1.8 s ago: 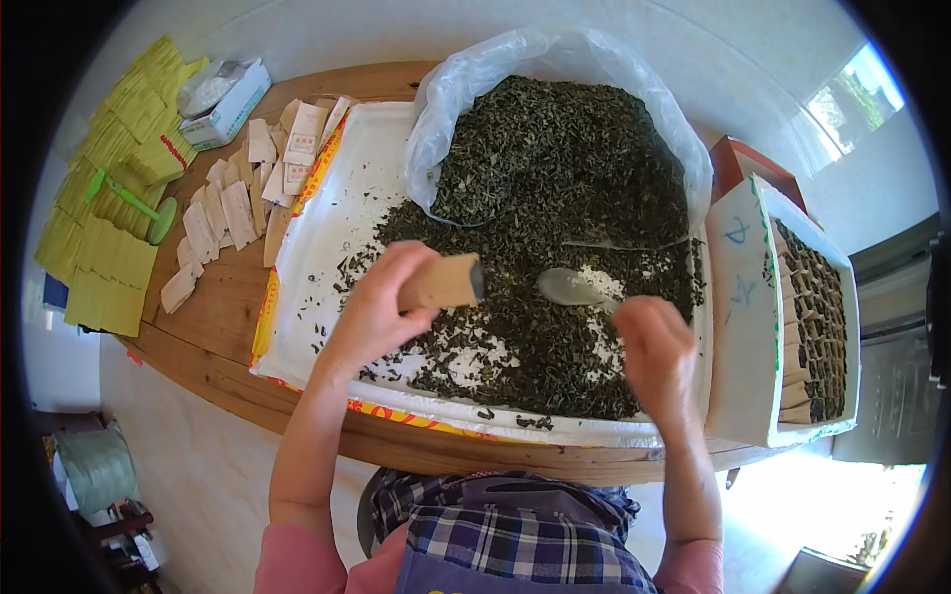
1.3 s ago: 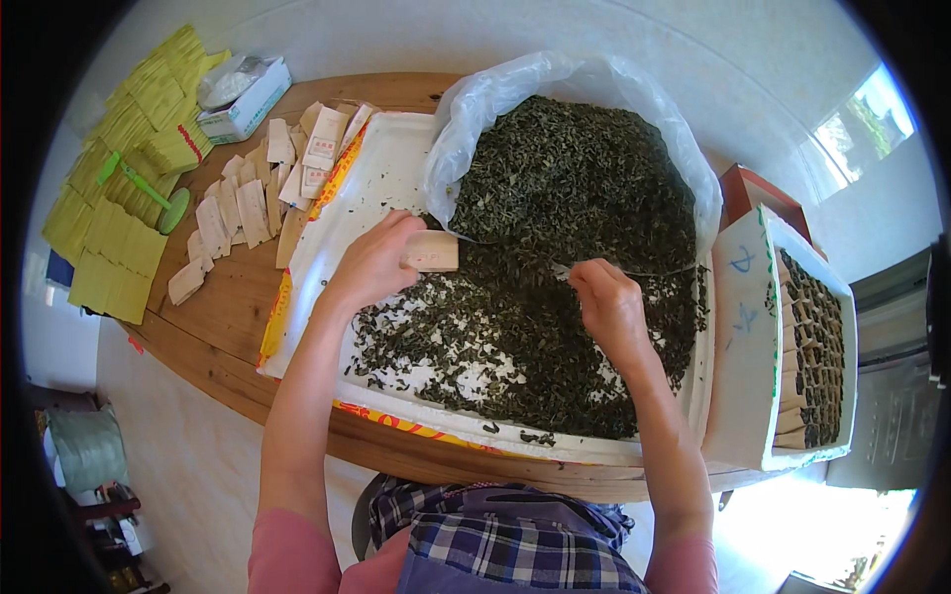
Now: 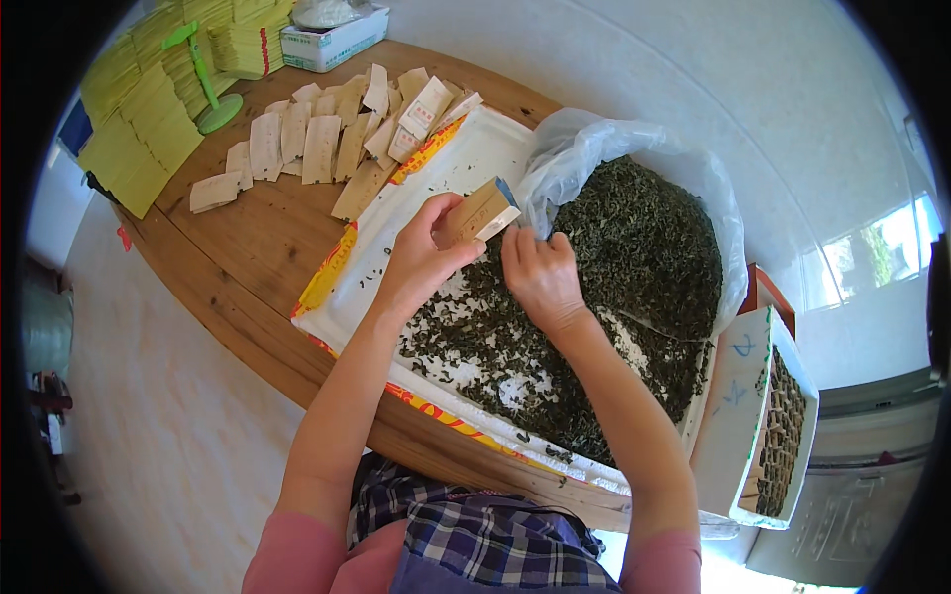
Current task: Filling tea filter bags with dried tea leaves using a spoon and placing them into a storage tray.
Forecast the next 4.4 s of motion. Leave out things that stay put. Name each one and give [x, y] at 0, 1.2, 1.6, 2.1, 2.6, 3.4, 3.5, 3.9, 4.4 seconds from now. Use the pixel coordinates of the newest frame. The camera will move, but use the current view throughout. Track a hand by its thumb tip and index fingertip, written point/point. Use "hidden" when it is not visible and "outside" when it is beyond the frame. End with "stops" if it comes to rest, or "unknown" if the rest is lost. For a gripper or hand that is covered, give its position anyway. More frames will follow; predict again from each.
clear plastic spoon: hidden [639, 406] [612, 356] [614, 331] [616, 328] [634, 320] [640, 321] [657, 306] [636, 309]
brown paper tea pouch: [480, 212] [494, 285] [543, 316] [558, 321] [566, 320] [554, 303] [562, 304] [576, 311] [577, 310]
left hand: [480, 246]/[463, 205] [471, 294]/[497, 260] [516, 325]/[542, 293] [539, 346]/[560, 301] [547, 344]/[563, 302] [534, 318]/[546, 282] [544, 324]/[554, 284] [568, 337]/[572, 293] [566, 339]/[574, 291]
right hand: [529, 262]/[522, 236] [664, 422]/[660, 419] [632, 367]/[627, 367] [632, 362]/[628, 348] [626, 361]/[624, 346] [652, 326]/[644, 322] [659, 324]/[651, 320] [672, 327]/[673, 318] [658, 338]/[659, 326]

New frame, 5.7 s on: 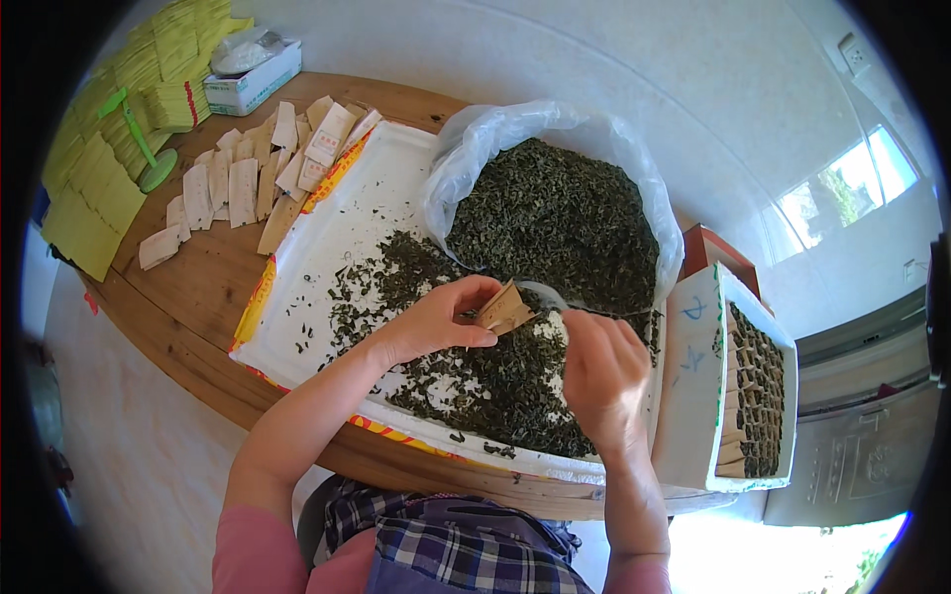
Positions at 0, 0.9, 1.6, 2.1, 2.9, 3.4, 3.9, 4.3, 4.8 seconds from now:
clear plastic spoon: [550, 297] [586, 301] [542, 291] [584, 326] [592, 344] [598, 356] stops
brown paper tea pouch: [501, 312] [488, 302] [489, 304] [490, 303] [482, 335] [765, 398] [720, 445] [717, 439] [726, 440]
left hand: [495, 343]/[503, 290] [488, 331]/[491, 280] [492, 328]/[481, 272] [493, 336]/[497, 282] [471, 366]/[489, 307] [480, 357]/[500, 313] [473, 348]/[493, 314] stops
right hand: [584, 326]/[575, 315] [623, 329]/[621, 314] [572, 331]/[570, 318] [607, 356]/[607, 343] [531, 357]/[535, 351] [778, 419]/[781, 413] [734, 444]/[733, 443] [729, 444]/[730, 442] [745, 439]/[746, 439]

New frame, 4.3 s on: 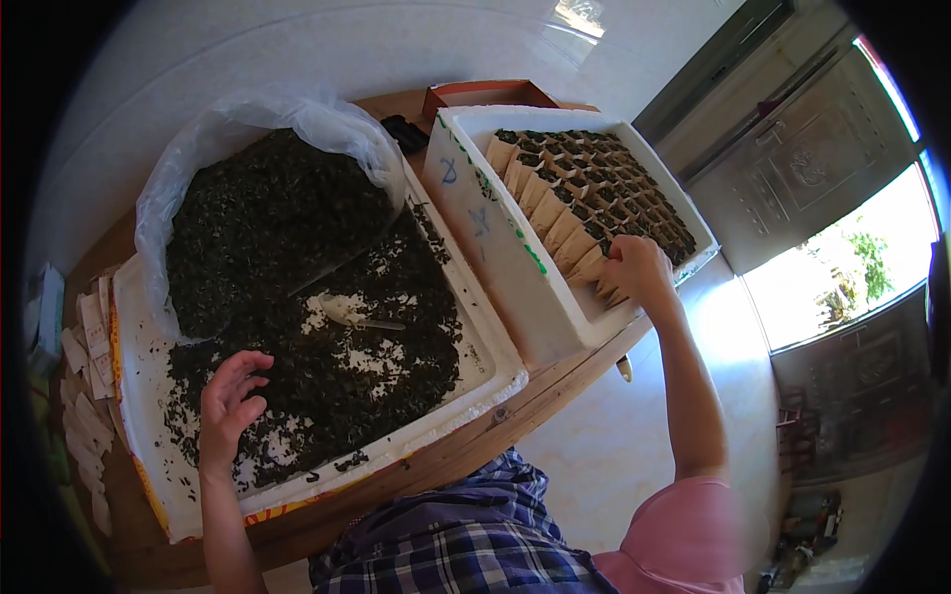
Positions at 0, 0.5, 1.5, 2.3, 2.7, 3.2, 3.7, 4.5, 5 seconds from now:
clear plastic spoon: [354, 315] [354, 315] [367, 309] [251, 356] [278, 358] [313, 260] [291, 262] [220, 320] [284, 268]
brown paper tea pouch: hidden hidden [94, 408] [203, 385] [245, 377] [226, 360] [209, 351] [204, 363] [205, 363]
left hand: [257, 402]/[258, 353] [262, 401]/[262, 353] [109, 413]/[101, 426] [222, 412]/[197, 358] [279, 403]/[252, 345] [264, 382]/[234, 344] [250, 371]/[219, 340] [257, 372]/[223, 342] unknown
right hand: [614, 264]/[615, 261] [623, 251]/[624, 249] [420, 315]/[416, 312] [330, 344]/[316, 342] [311, 373]/[288, 373] [363, 251]/[358, 250] [304, 251]/[299, 251] [273, 307]/[251, 311] [304, 250]/[296, 249]

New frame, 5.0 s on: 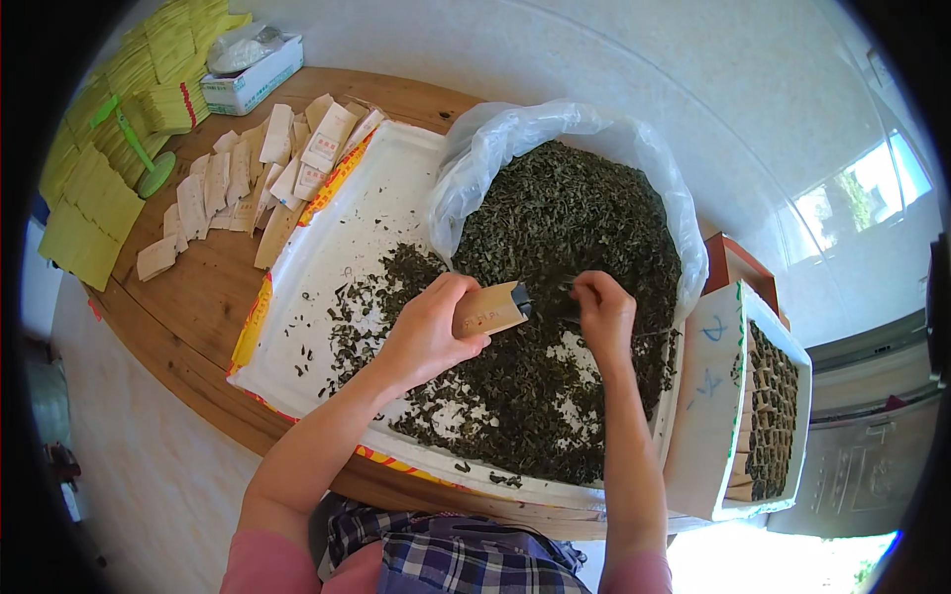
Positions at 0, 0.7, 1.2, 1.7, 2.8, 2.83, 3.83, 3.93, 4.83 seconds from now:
clear plastic spoon: [566, 288] [559, 293] [550, 299] [606, 303] [567, 281] [572, 283] [573, 364] [572, 368] hidden
brown paper tea pouch: [488, 314] [491, 314] [492, 315] [488, 306] [495, 315] [494, 314] [503, 340] [499, 344] [508, 375]
right hand: [585, 287]/[582, 282] [567, 320]/[553, 312] [572, 351]/[569, 333] [631, 314]/[626, 309] [615, 306]/[605, 298] [621, 307]/[610, 299] [602, 386]/[602, 380] [595, 383]/[595, 370] [557, 402]/[563, 403]

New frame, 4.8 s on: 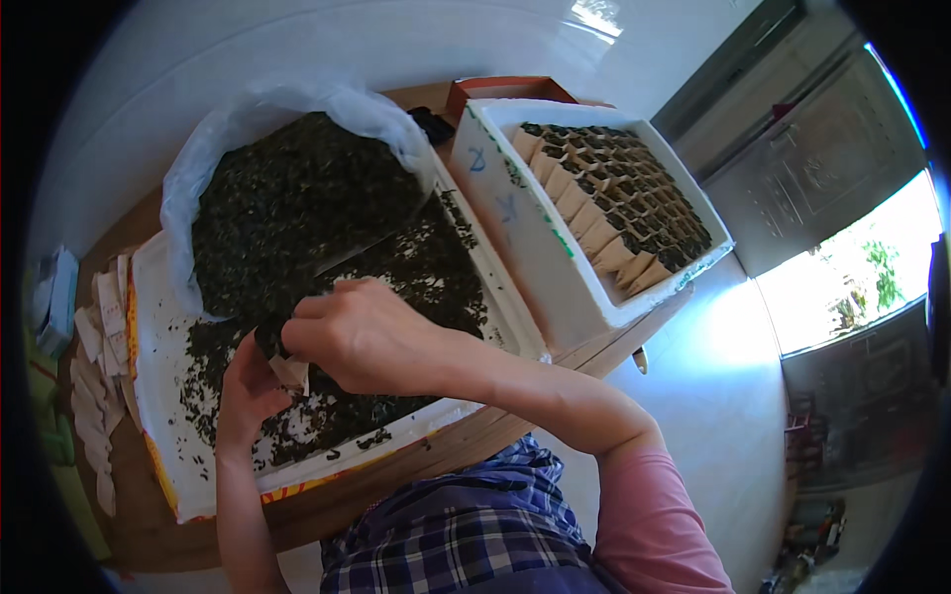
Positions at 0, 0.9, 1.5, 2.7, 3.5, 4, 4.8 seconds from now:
clear plastic spoon: hidden [360, 298] [360, 298] [384, 285] [380, 290] [384, 288] [317, 248]
brown paper tea pouch: [285, 361] [630, 271] [622, 271] hidden hidden hidden hidden
brown paper tea pouch: [105, 493] [105, 493] [105, 493] [105, 493] [104, 496] [130, 415] [222, 339]
left hand: [297, 396]/[276, 330] [280, 385]/[278, 337] [283, 387]/[279, 339] [158, 413]/[147, 398] [112, 482]/[93, 497] [162, 432]/[127, 387] [249, 367]/[223, 318]
right hand: [319, 353]/[316, 350] [647, 265]/[653, 265] [640, 266]/[646, 263] [420, 297]/[411, 293] [412, 292]/[408, 280] [420, 286]/[418, 286] [345, 237]/[331, 239]

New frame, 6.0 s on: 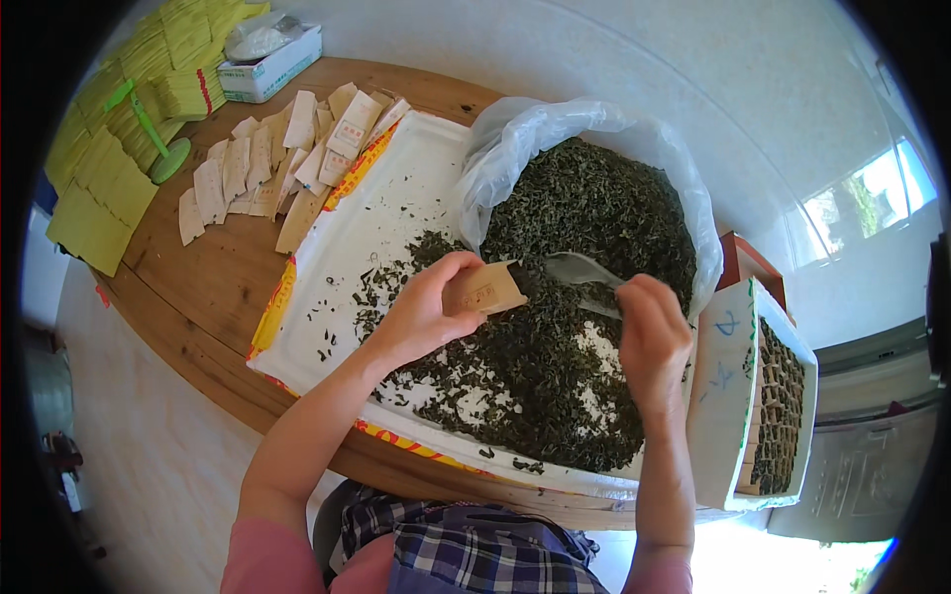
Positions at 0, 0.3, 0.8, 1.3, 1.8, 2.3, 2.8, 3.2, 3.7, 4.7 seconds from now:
clear plastic spoon: [587, 272] [591, 266] [594, 268] [546, 270] [617, 288] [567, 289] [580, 281] [546, 274] [611, 326] [620, 286]
brown paper tea pouch: [484, 291] [488, 276] [485, 283] [483, 291] [475, 281] [470, 272] [481, 286] [485, 298] [451, 281] [533, 318]
left hand: [477, 322]/[480, 267] [480, 312]/[478, 259] [480, 313]/[476, 263] [486, 319]/[483, 268] [476, 308]/[472, 256] [468, 301]/[462, 249] [476, 312]/[472, 260] [485, 324]/[487, 268] [437, 297]/[445, 249] [525, 339]/[527, 282]
right hand: [630, 300]/[624, 288] [616, 271]/[611, 265] [609, 273]/[606, 269] [584, 310]/[566, 289] [649, 302]/[644, 296] [578, 289]/[574, 285] [603, 290]/[599, 284] [581, 321]/[563, 307] [646, 333]/[640, 328] [664, 322]/[658, 314]

